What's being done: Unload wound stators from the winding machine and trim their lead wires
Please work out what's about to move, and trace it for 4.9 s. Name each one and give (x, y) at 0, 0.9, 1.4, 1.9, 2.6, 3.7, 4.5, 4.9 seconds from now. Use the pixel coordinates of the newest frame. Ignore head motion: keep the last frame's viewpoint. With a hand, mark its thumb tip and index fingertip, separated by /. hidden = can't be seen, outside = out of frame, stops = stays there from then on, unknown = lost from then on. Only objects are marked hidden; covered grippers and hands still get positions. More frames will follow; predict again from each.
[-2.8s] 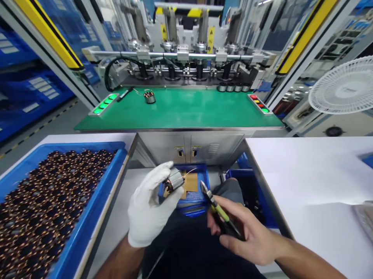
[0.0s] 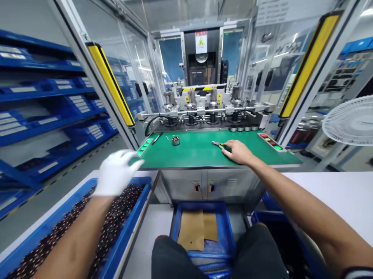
copper-wound stator: (176, 140) (191, 173) (217, 195) (209, 202) (213, 218) (215, 228) (212, 227) (210, 230)
left hand: (143, 161)/(141, 158) (203, 182)/(195, 175) (211, 210)/(224, 190) (218, 209)/(216, 204) (218, 229)/(218, 215) (222, 233)/(210, 202) (224, 229)/(219, 215) (218, 232)/(221, 220)
right hand: (223, 151)/(223, 147) (219, 156)/(218, 147) (226, 206)/(225, 207) (236, 243)/(229, 239) (228, 244)/(234, 218) (228, 205)/(231, 214) (229, 221)/(232, 229) (230, 218)/(226, 216)

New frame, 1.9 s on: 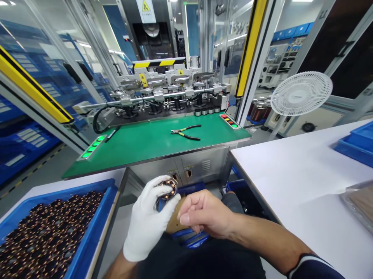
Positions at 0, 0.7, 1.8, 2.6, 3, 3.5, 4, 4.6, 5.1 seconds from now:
copper-wound stator: (168, 190) (171, 204) (175, 211) (168, 212) (167, 215) (170, 220) (174, 219) (171, 210) (169, 211)
left hand: (174, 194)/(171, 190) (176, 212)/(169, 201) (180, 214)/(166, 189) (177, 211)/(172, 200) (172, 215)/(172, 204) (175, 217)/(178, 210) (186, 225)/(184, 210) (181, 214)/(166, 195) (170, 227)/(174, 197)
right hand: (178, 223)/(182, 218) (178, 224)/(183, 199) (178, 189)/(181, 197) (175, 204)/(181, 209) (177, 200)/(174, 199) (181, 227)/(179, 214) (178, 228)/(175, 224) (182, 207)/(181, 214) (181, 206)/(180, 209)

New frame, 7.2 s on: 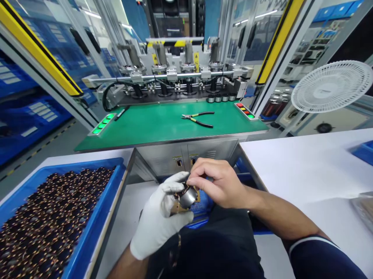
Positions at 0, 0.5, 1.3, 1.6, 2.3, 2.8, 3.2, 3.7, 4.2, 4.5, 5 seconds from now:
copper-wound stator: (186, 195) (185, 197) (166, 189) (157, 194) (160, 180) (166, 183) (165, 181) (172, 185) (170, 186) (170, 195) (68, 189)
green and black wire cutters: (196, 118) (196, 118) (196, 118) (193, 119) (202, 211) (197, 204) (202, 202) (200, 203) (196, 199) (196, 195) (206, 117)
left hand: (191, 209)/(183, 185) (188, 205)/(184, 187) (167, 190)/(160, 181) (161, 198)/(150, 190) (165, 184)/(156, 173) (170, 189)/(164, 176) (169, 190)/(158, 172) (175, 193)/(167, 175) (175, 190)/(167, 173) (174, 198)/(170, 184) (85, 191)/(79, 179)
right hand: (188, 181)/(192, 185) (187, 188)/(188, 190) (185, 183)/(184, 179) (191, 124)/(191, 110) (210, 225)/(192, 198) (204, 219)/(186, 192) (215, 219)/(195, 190) (212, 223)/(188, 191) (206, 218)/(183, 194) (205, 206)/(185, 188) (205, 125)/(203, 111)

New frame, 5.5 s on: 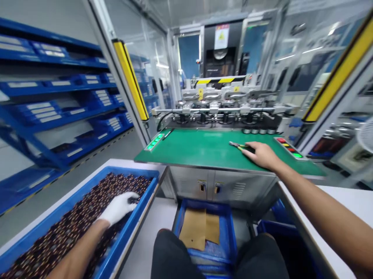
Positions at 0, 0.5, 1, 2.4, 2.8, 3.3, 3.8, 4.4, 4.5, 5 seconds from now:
left hand: (137, 203)/(140, 197) (137, 202)/(137, 204) (145, 189)/(145, 181) (145, 183)/(143, 178) (145, 180)/(141, 177) (144, 184)/(146, 181) (141, 187)/(147, 182) stops

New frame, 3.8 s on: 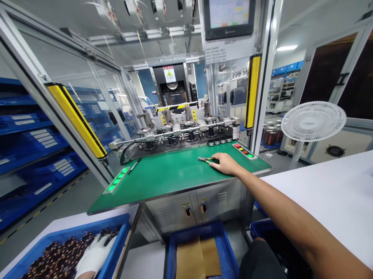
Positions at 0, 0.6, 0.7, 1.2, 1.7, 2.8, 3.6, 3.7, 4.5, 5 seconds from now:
left hand: (106, 248)/(115, 236) (109, 245)/(114, 237) (109, 246)/(115, 237) (110, 247)/(114, 237) (108, 249)/(116, 236) (114, 244)/(115, 238) (118, 239)/(115, 235) (117, 239)/(115, 236) (117, 233)/(110, 235) (119, 233)/(109, 238)

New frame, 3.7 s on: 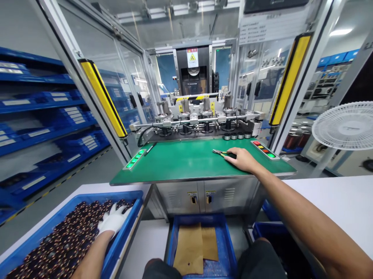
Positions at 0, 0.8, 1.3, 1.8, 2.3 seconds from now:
left hand: (131, 210)/(129, 207) (131, 205)/(125, 205) (133, 206)/(124, 208) (133, 204)/(126, 205) (129, 207)/(115, 201)

